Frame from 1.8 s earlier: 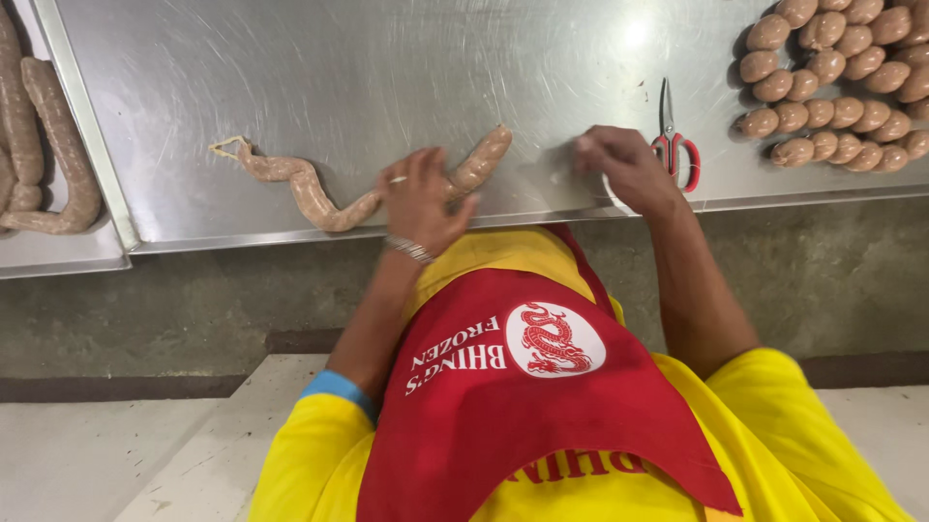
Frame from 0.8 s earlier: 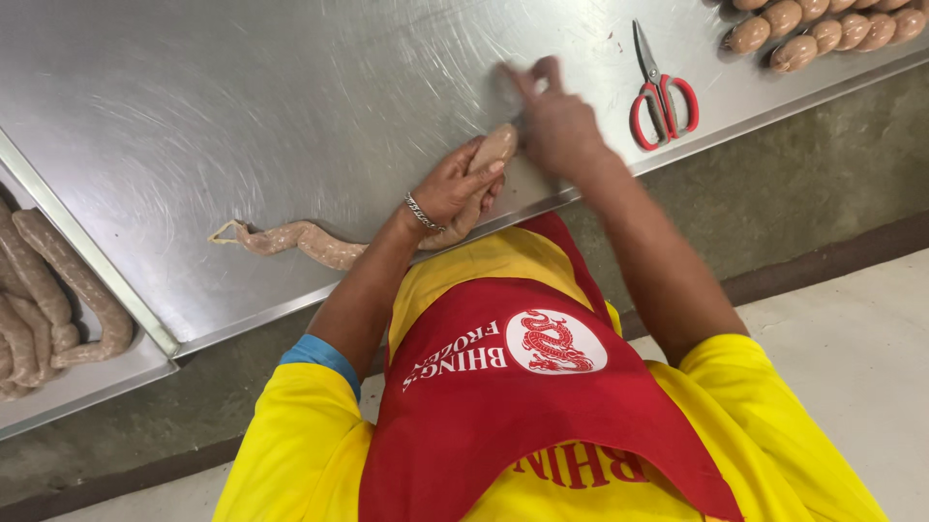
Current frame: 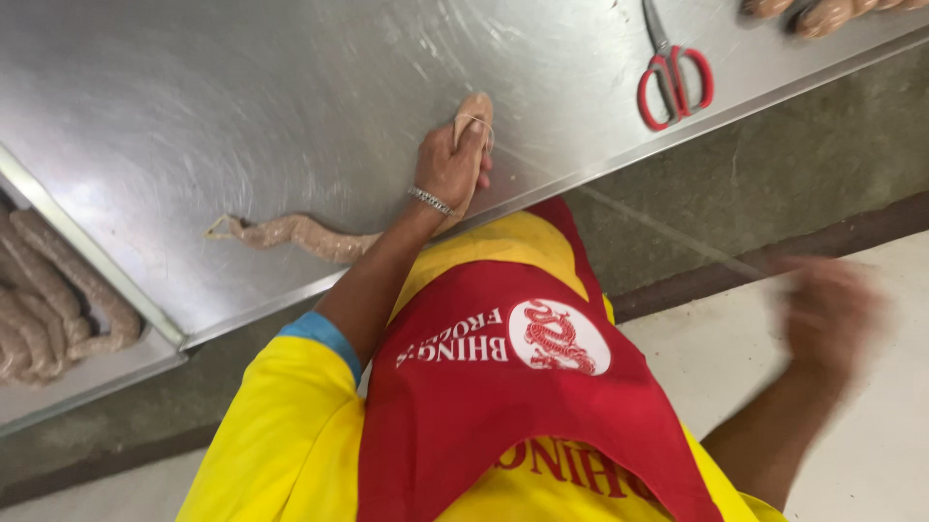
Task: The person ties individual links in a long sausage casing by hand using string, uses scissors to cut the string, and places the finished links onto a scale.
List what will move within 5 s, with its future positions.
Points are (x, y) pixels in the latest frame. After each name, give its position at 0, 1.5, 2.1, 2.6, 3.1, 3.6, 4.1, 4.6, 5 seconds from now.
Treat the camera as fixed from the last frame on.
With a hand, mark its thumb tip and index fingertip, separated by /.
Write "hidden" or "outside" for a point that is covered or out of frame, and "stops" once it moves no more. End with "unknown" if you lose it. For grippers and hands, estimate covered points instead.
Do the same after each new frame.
long sausage in casing: (380, 244) (405, 240) (360, 229) (356, 221) (401, 235) (406, 230) (388, 226) (426, 202) (407, 190)
thin white string: (646, 220) (659, 209) (688, 176) (732, 126) (607, 212) (513, 115) (736, 142) (655, 246) (554, 144)
left hand: (478, 125)/(489, 151) (469, 156)/(492, 152) (432, 140)/(454, 151) (423, 129)/(447, 153) (401, 130)/(426, 151) (438, 159)/(445, 155) (417, 146)/(440, 180) (408, 128)/(435, 150) (418, 165)/(426, 136)
right hand: (760, 268)/(752, 263) (689, 212)/(677, 212) (448, 88)/(409, 45) (735, 161)/(720, 155) (634, 216)/(640, 236) (524, 79)/(498, 31) (824, 163)/(812, 145) (675, 247)/(674, 259) (624, 45)/(622, 18)

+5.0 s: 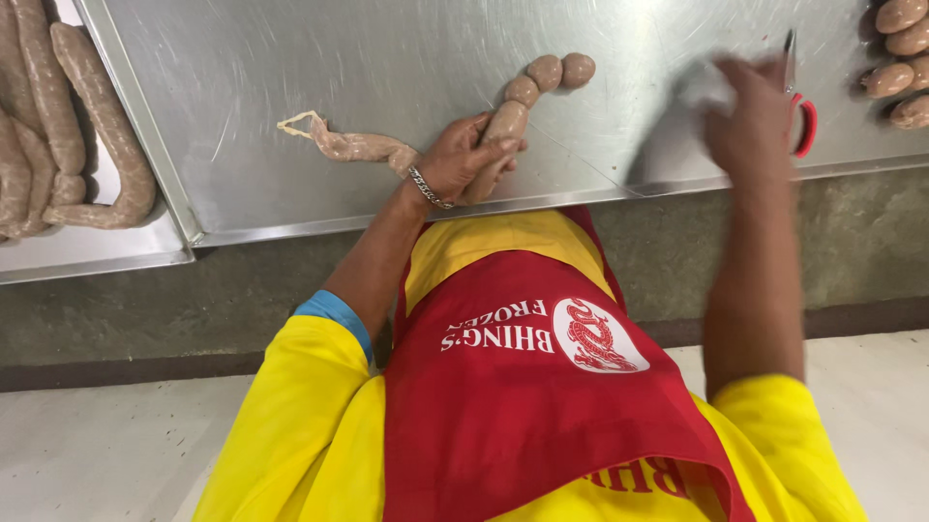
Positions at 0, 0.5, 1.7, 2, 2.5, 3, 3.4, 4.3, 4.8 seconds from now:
long sausage in casing: (486, 167) (480, 150) (493, 132) (491, 130) (481, 151) (492, 146) (480, 126) (466, 122) (478, 110)
thin white string: (610, 177) hidden hidden (544, 164) (628, 298) (701, 234) (677, 245) (619, 269) (672, 274)
left hand: (513, 146)/(521, 124) (507, 122)/(510, 162) (501, 148)/(496, 145) (504, 135)/(501, 162) (486, 134)/(497, 157) (489, 173)/(484, 138) (485, 139)/(481, 153) (467, 126)/(470, 159) (460, 128)/(456, 145)
right hand: (705, 113)/(711, 91) (674, 216)/(656, 222) (540, 116)/(520, 73) (562, 205)/(551, 181) (671, 326)/(659, 325) (758, 238)/(748, 226) (526, 119)/(497, 71) (632, 274)/(626, 273) (676, 281)/(674, 291)

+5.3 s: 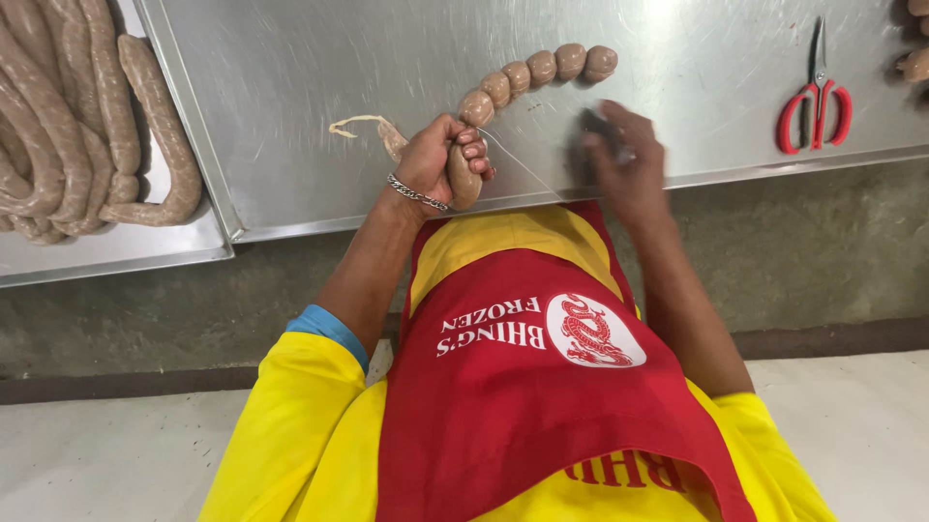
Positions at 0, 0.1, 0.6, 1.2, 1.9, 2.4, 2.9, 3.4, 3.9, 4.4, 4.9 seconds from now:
long sausage in casing: (478, 107) (472, 105) (448, 110) (441, 100) (433, 97) (440, 112) (434, 111) (454, 122) (479, 106) (489, 113) (494, 96)
thin white string: (537, 180) (526, 175) (480, 146) (494, 168) (509, 193) (509, 196) (497, 197) (671, 107) (673, 138) (675, 166) (677, 193)
left hand: (462, 129)/(456, 142) (458, 125)/(450, 138) (441, 129)/(437, 141) (437, 121)/(434, 136) (433, 121)/(439, 133) (440, 135)/(447, 145) (441, 126)/(448, 136) (454, 139)/(466, 152) (479, 125)/(491, 138) (490, 129)/(497, 139) (494, 119)/(501, 131)
right hand: (594, 139)/(607, 107) (536, 133)/(548, 94) (484, 94)/(497, 71) (507, 115)/(487, 88) (544, 154)/(529, 149) outside (509, 119)/(501, 104) (732, 111)/(722, 120) (573, 82)/(589, 7) (640, 183)/(631, 176) (681, 223)/(675, 239)

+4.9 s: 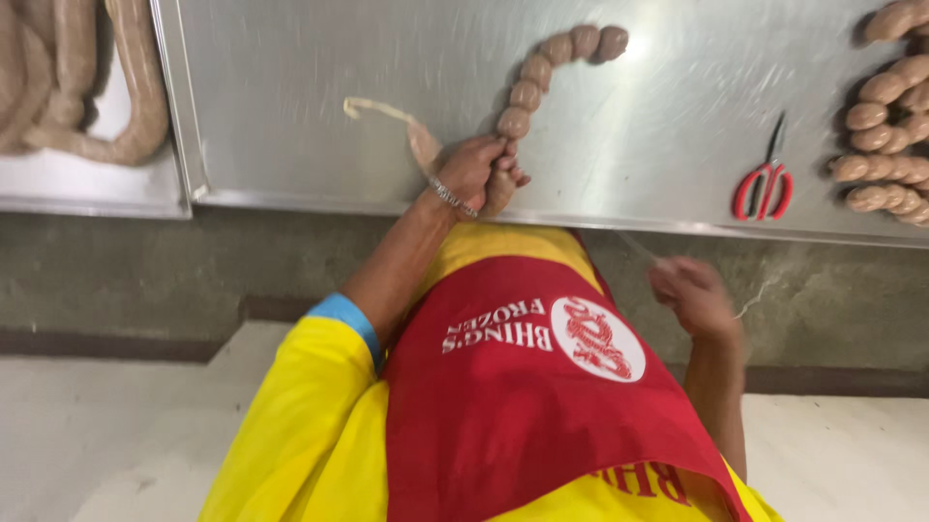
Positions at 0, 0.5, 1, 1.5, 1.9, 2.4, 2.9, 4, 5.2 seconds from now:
long sausage in casing: (514, 123) (532, 141) (535, 133) (543, 134) (542, 131) (545, 142) (553, 126) (544, 135) (603, 94)
thin white string: (650, 255) (597, 226) (533, 190) (705, 271) (640, 281) (718, 212) (631, 252) (616, 261) (747, 208)
left hand: (507, 144)/(512, 157) (529, 162)/(541, 180) (524, 145)/(546, 160) (538, 157)/(548, 167) (537, 146)/(542, 158) (540, 165)/(545, 175) (547, 136)/(564, 155) (452, 216)/(445, 175) (552, 138)/(550, 147)
right hand: (648, 282)/(639, 295) (656, 141)/(679, 97) (569, 235)/(533, 215) (739, 289)/(730, 281) (652, 290)/(652, 307) (596, 128)/(605, 75) (620, 274)/(610, 247) (660, 284)/(652, 286) (603, 113)/(591, 64)

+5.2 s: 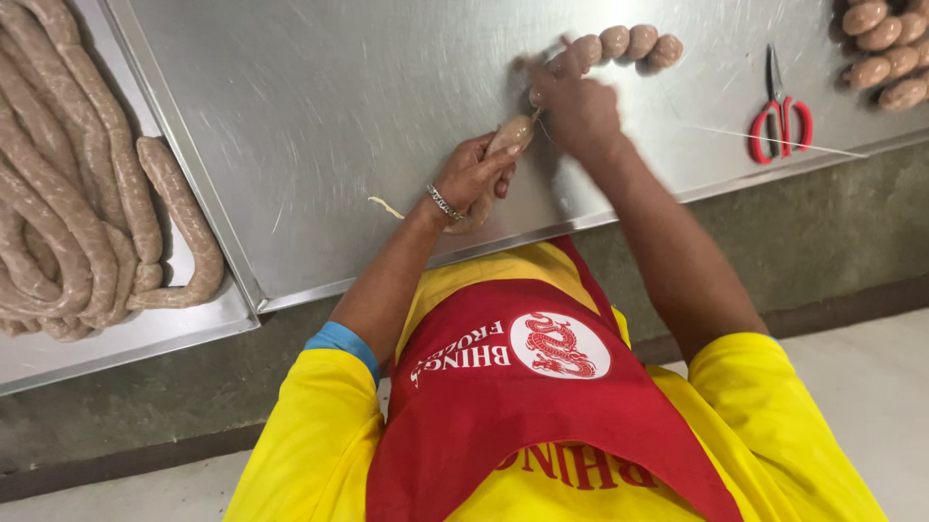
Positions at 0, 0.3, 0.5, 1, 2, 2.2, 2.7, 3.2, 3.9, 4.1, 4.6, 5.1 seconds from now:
long sausage in casing: (544, 90) (539, 98) (540, 98) (535, 103) (536, 95) (535, 88) (520, 88) (530, 75) (534, 79) (535, 80) (535, 93) (535, 83)
thin white string: (740, 135) (561, 177) (722, 228) (790, 257) (614, 215) (566, 204) (673, 279) (688, 259) (717, 221) (625, 291) hidden hidden
left hand: (513, 149)/(517, 155) (512, 139)/(513, 164) (511, 137)/(515, 164) (480, 138)/(499, 156) (484, 157)/(495, 169) (483, 148)/(490, 169) (456, 143)/(465, 161) (470, 151)/(482, 147) (469, 143)/(479, 168) (460, 145)/(476, 166) (453, 160)/(465, 153) (467, 170)/(471, 162)
right hand: (558, 101)/(527, 65) (572, 208)/(574, 171) (729, 255)/(720, 258) (673, 321)/(661, 316) (520, 206)/(480, 161) (647, 250)/(628, 233) (685, 313)/(679, 322) (703, 88)/(733, 40) (714, 244)/(704, 244) (643, 281)/(636, 282) (751, 177)/(740, 177) (472, 206)/(438, 183)

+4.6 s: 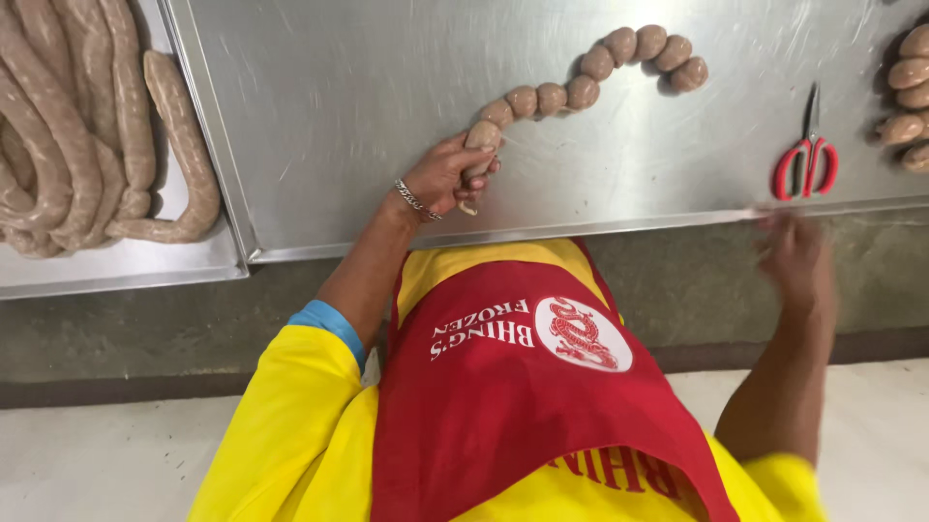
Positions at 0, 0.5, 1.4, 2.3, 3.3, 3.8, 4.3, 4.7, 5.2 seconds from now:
long sausage in casing: (584, 91) (583, 81) (583, 84) (597, 70) (599, 63) (614, 53) (610, 60) (616, 85) (604, 69)
thin white string: hidden hidden (637, 282) (634, 119) (636, 119) (471, 123) (625, 256) (668, 257) (731, 258)
left hand: (485, 146)/(497, 141) (496, 159)/(499, 151) (480, 137)/(491, 156) (460, 133)/(497, 148) (493, 114)/(504, 132) (486, 125)/(495, 144) (492, 126)/(494, 135) (468, 109)/(468, 120) (485, 127)/(503, 142)
right hand: (770, 213)/(757, 211) (496, 198)/(466, 169) (663, 298)/(657, 313) (683, 136)/(746, 84) (686, 58)/(713, 33) (514, 192)/(476, 147) (657, 284)/(647, 281) (688, 316)/(687, 327) (710, 239)/(709, 229)

